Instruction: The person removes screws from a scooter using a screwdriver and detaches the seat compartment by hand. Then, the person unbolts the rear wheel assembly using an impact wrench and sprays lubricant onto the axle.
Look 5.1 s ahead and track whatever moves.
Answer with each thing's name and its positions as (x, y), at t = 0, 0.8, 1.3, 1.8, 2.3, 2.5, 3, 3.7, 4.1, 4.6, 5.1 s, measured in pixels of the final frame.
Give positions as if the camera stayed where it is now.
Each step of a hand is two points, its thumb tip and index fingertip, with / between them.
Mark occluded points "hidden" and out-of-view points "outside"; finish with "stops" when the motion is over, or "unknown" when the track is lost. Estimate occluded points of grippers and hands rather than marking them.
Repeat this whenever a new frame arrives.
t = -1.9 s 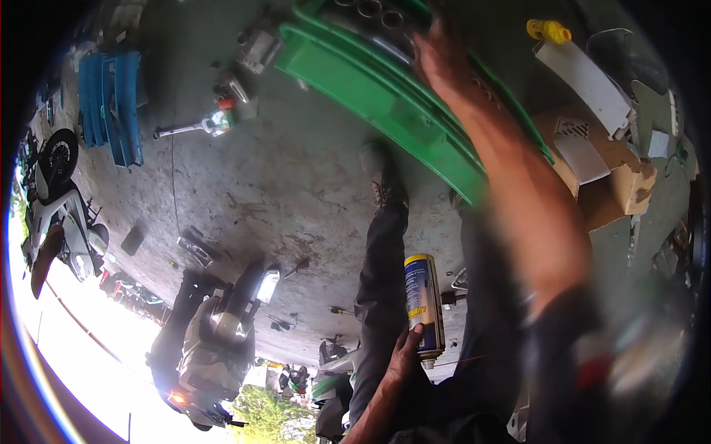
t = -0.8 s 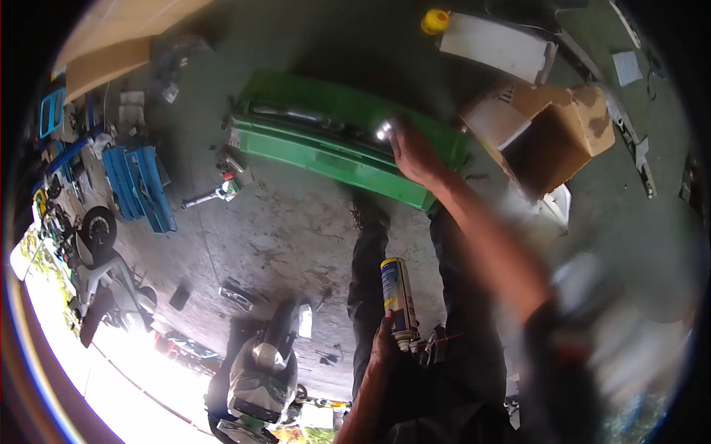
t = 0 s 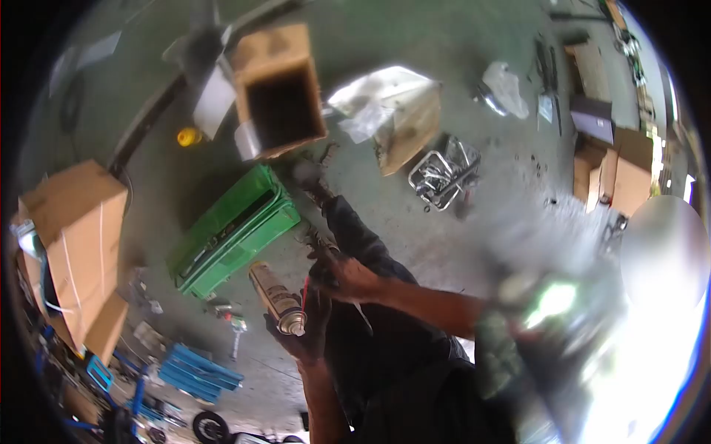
blue and yellow lubricant spray can: (277, 297) (432, 285) (452, 277) (442, 277) (451, 272) (456, 272) (535, 247) (610, 208) (629, 188) (612, 229) (608, 250)
cordless impact wrench: hidden (468, 191) (468, 191) (468, 191) (468, 191) (468, 190) (498, 235) (566, 285) (552, 279) (567, 288) (574, 298)
chrome socket: hidden hidden hidden hidden hidden hidden hidden hidden (624, 192) (610, 229) (606, 249)
left hand: (266, 313)/(293, 291) (427, 300)/(433, 299) (451, 283)/(458, 288) (440, 283)/(447, 288) (449, 276)/(454, 283) (454, 272)/(459, 280) (538, 253)/(538, 261) (611, 175)/(605, 190) (631, 183)/(626, 190) (614, 222)/(610, 230) (609, 246)/(605, 250)
right hand: (321, 287)/(313, 260) (458, 220)/(463, 218) (449, 198)/(447, 194) (439, 173)/(439, 172) (479, 196)/(485, 195) (465, 189)/(472, 191) (499, 241)/(495, 240) (568, 293)/(561, 294) (557, 271)/(551, 269) (573, 282)/(566, 282) (579, 292)/(575, 291)

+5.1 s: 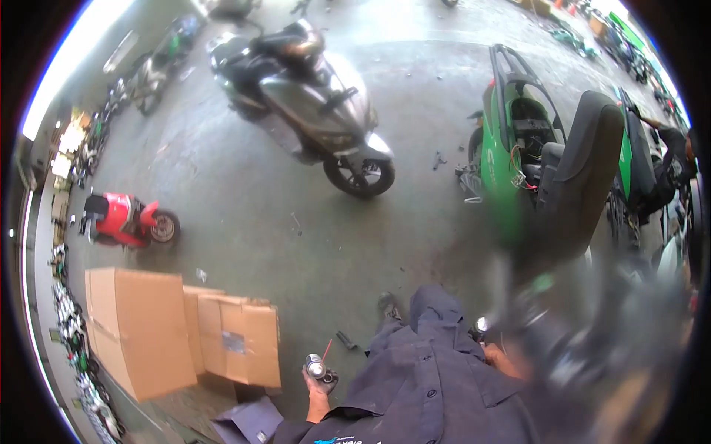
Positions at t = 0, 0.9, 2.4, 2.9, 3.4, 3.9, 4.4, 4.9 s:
blue and yellow lubricant spray can: (315, 367) (373, 104) (454, 95) (454, 106) stops
cordless impact wrench: (482, 331) (486, 194) (453, 125) (448, 130) stops
chrome socket: (330, 379) (375, 118) hidden (448, 101) (453, 94) (457, 87) (463, 79) hidden
left hand: (303, 366)/(322, 365) (363, 93)/(383, 104) (459, 91)/(453, 94) (459, 102)/(455, 107) (446, 112)/(444, 115) (443, 88)/(441, 91) (447, 54)/(445, 56) (435, 53)/(434, 56)
right hand: (473, 347)/(482, 354) (496, 199)/(499, 214) (453, 114)/(454, 119) (448, 123)/(456, 128) (450, 124)/(455, 127) (448, 103)/(452, 107) (403, 70)/(402, 76) (349, 46)/(348, 49)

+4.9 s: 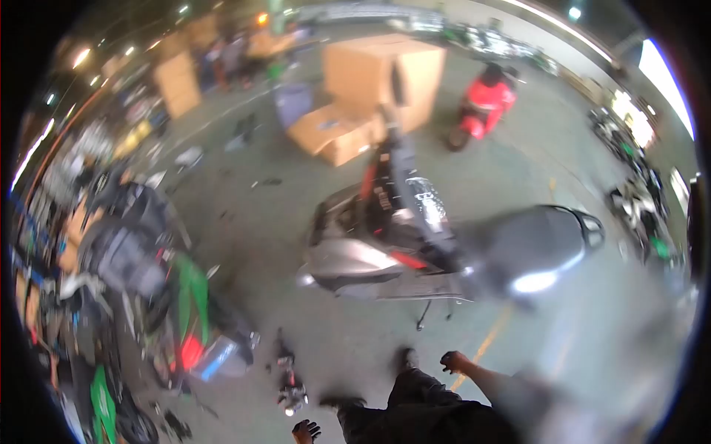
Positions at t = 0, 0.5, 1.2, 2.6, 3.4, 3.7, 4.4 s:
grey scooter with black seat: (444, 255) (444, 255) (427, 261) (419, 271) (429, 257) (448, 247) (473, 236)
left hand: (303, 422)/(306, 421) (463, 288)/(459, 287) (465, 275)/(458, 278) (471, 253)/(472, 261) (490, 232)/(491, 237) (506, 209)/(507, 215) (502, 190)/(498, 193)
right hand: (440, 367)/(440, 366) (520, 358)/(517, 359) (557, 340)/(553, 341) (575, 266)/(573, 275) (571, 284)/(577, 289) (580, 277)/(583, 285) (590, 278)/(591, 284)

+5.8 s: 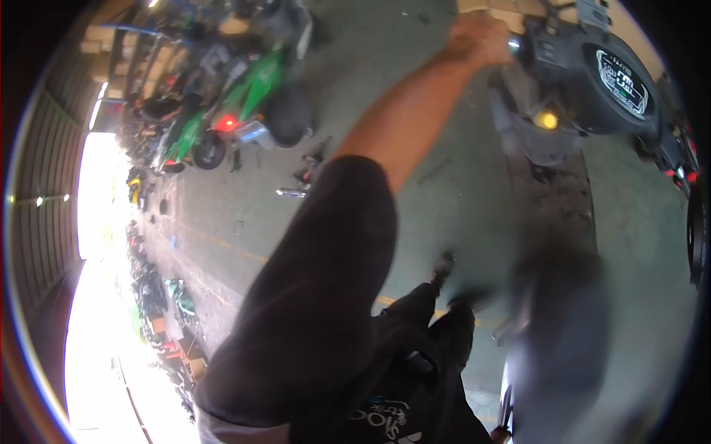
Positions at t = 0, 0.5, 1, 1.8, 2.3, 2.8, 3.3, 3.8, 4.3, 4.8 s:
cordless impact wrench: (307, 172) (307, 172) (307, 172) (307, 172) (307, 172) (307, 172) (309, 171) (304, 166) (314, 167) (319, 163)
grey scooter with black seat: (550, 211) (552, 220) (543, 201) (575, 125) (575, 125) hidden hidden hidden hidden hidden
left hand: (502, 55)/(496, 42) (473, 70)/(468, 58) (475, 97)/(470, 62) (325, 315)/(331, 321) (267, 226)/(274, 229) (274, 163)/(278, 167) (310, 166)/(307, 165) (313, 168)/(313, 167) (316, 164)/(317, 164) (303, 166)/(299, 165)
right hand: (560, 360)/(556, 355) (515, 410)/(512, 405) (507, 361)/(501, 357) (428, 173)/(429, 178) (374, 136)/(382, 140) (319, 82)/(323, 85) (317, 130)/(320, 130) (306, 150)/(306, 150) (318, 158)/(307, 158) (322, 159)/(315, 158)

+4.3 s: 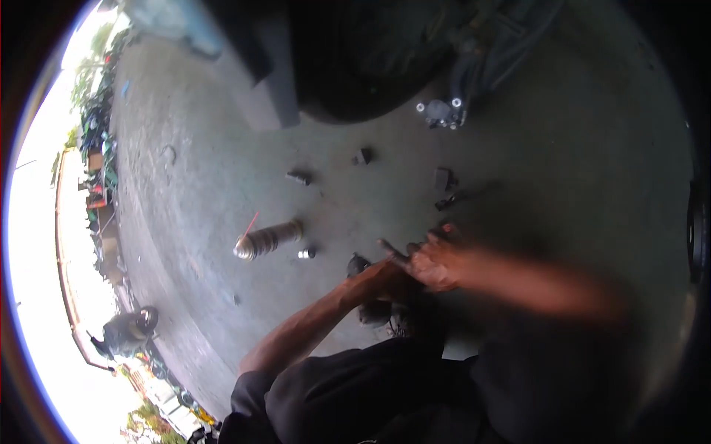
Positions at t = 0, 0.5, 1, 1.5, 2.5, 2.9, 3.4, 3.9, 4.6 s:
blue and yellow lubricant spray can: (267, 240) (267, 240) (274, 241) (423, 207) (543, 186) (548, 186) (556, 189) (558, 195) (546, 202)
cordless impact wrench: (391, 284) (422, 273) (433, 273) stops
left hand: (405, 292)/(405, 284) (362, 274)/(347, 245) (264, 250)/(252, 228) (434, 190)/(427, 183) (482, 215)/(457, 188) (493, 223)/(462, 193) (486, 223)/(464, 196) (489, 224)/(464, 196) (500, 233)/(467, 189)
right hand: (426, 277)/(390, 239) (431, 281)/(416, 257) (433, 282)/(408, 244) (435, 241)/(438, 164) (539, 161)/(559, 104) (544, 160)/(563, 104) (546, 162)/(563, 105) (545, 164)/(563, 105) (535, 174)/(557, 112)

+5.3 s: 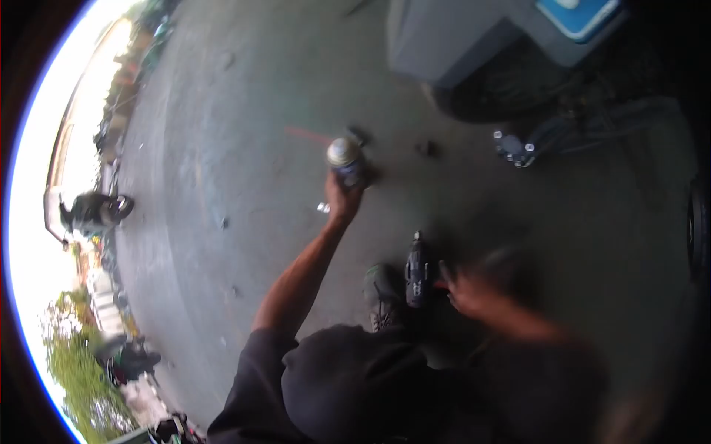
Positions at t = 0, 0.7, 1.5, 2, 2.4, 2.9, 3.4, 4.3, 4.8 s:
blue and yellow lubricant spray can: (347, 161) (384, 168) stops
cordless impact wrench: (428, 280) (458, 272) (554, 243) (555, 231) (560, 202) (567, 194) (566, 191) (559, 212) (473, 303)
chrome socket: (323, 208) (373, 224) (586, 191) (577, 173) (577, 123) (587, 122) (582, 123) (582, 145) (515, 250)
left hand: (364, 178)/(346, 164) (381, 222)/(373, 214) (594, 179)/(581, 185) (602, 169)/(584, 176) (576, 169)/(583, 148) (586, 139)/(578, 132) (584, 130)/(582, 136) (591, 148)/(583, 136) (520, 240)/(515, 233)
right hand: (442, 293)/(441, 265) (471, 289)/(477, 255) (565, 260)/(555, 263) (568, 247)/(559, 244) (572, 209)/(557, 209) (580, 195)/(568, 198) (574, 198)/(567, 201) (559, 228)/(549, 229) (505, 312)/(510, 282)

